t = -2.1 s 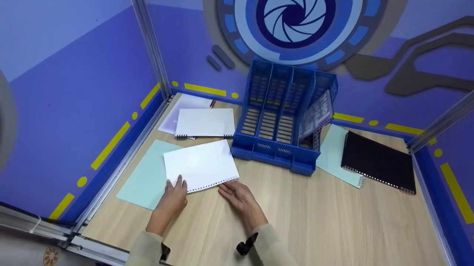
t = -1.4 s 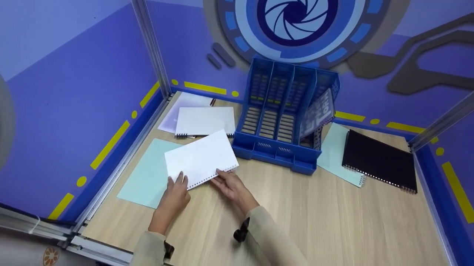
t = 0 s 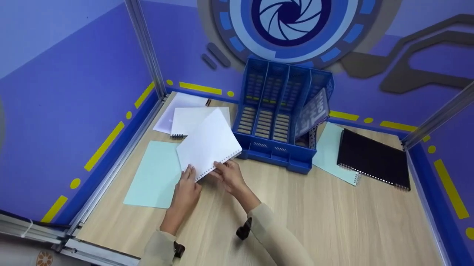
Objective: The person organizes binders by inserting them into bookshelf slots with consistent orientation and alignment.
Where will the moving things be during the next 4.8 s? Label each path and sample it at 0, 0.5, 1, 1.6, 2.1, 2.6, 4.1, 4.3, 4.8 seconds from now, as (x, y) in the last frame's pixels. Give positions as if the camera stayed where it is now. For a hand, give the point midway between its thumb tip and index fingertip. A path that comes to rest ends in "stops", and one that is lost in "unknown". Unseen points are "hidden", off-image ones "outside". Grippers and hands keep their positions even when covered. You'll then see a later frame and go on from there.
white spiral notebook: (209, 145) (219, 138) (245, 128) (275, 124) (293, 130) (302, 133) (321, 145) (321, 147) (324, 133)
left hand: (198, 178) (207, 171) (224, 164) (227, 161) (231, 146) (233, 143) (232, 148) stops
right hand: (217, 164) (226, 160) (250, 152) (282, 149) (299, 155) (308, 156) (329, 167) (331, 169) (328, 158)

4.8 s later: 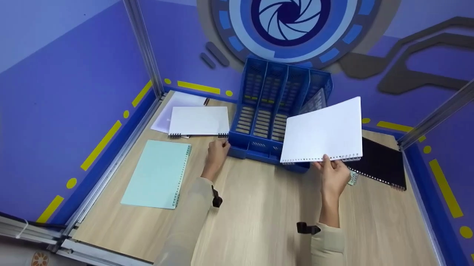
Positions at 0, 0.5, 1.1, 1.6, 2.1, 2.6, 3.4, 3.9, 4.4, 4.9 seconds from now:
white spiral notebook: (323, 133) (319, 120) (311, 112) (306, 112) (298, 107) (293, 102) (293, 103) stops
right hand: (326, 158) (322, 146) (310, 137) (301, 135) (294, 130) (291, 125) (289, 123) (291, 122) (292, 123) (294, 125)

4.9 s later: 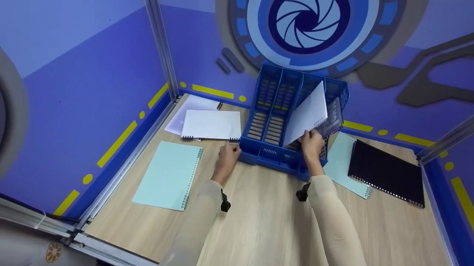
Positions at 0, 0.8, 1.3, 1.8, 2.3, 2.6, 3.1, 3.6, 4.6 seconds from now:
left hand: (241, 154) (241, 154) (241, 154) (242, 151) (233, 160) (213, 172) (194, 188) (190, 192) (187, 190)
right hand: (307, 134) (308, 132) (298, 143) (282, 163) (275, 179) (272, 184) (270, 185) (260, 182) (243, 181)

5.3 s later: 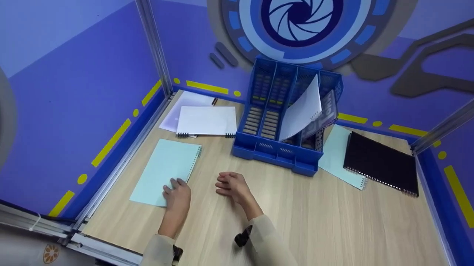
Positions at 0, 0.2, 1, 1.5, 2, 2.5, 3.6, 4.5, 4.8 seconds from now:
mint green spiral notebook: (167, 174) (169, 175) (186, 179) (192, 180) (193, 179) (197, 177) (229, 171) (272, 157) (286, 155)
left hand: (183, 186) (186, 186) (202, 192) (210, 194) (214, 197) (213, 195) (206, 185) (220, 163) (232, 154)
right hand: (226, 178) (224, 177) (210, 179) (211, 182) (213, 182) (216, 183) (243, 181) (281, 177) (294, 177)

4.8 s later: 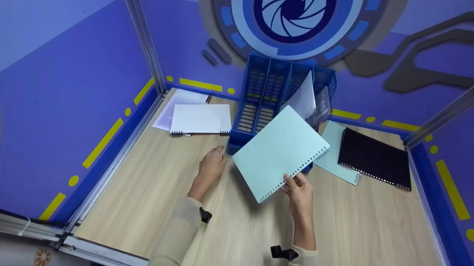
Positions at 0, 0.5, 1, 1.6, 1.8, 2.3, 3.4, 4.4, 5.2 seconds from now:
mint green spiral notebook: (281, 153) (302, 155) (319, 153) (334, 145) (334, 140) (327, 130) (308, 118) stops
left hand: (227, 153) (234, 143) stops
right hand: (289, 174) (306, 178) (319, 177) (328, 169) (326, 166) (319, 158) (306, 144) (307, 139) (308, 140)

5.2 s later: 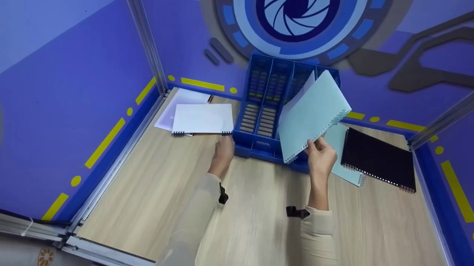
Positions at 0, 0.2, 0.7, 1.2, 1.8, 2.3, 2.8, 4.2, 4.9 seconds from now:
mint green spiral notebook: (313, 117) (313, 116) (320, 110) (314, 103) (304, 103) (301, 107) (300, 106) (301, 104) (300, 108)
right hand: (311, 140) (312, 142) (314, 138) (309, 130) (298, 130) (293, 134) (297, 129) (298, 129) (302, 134)

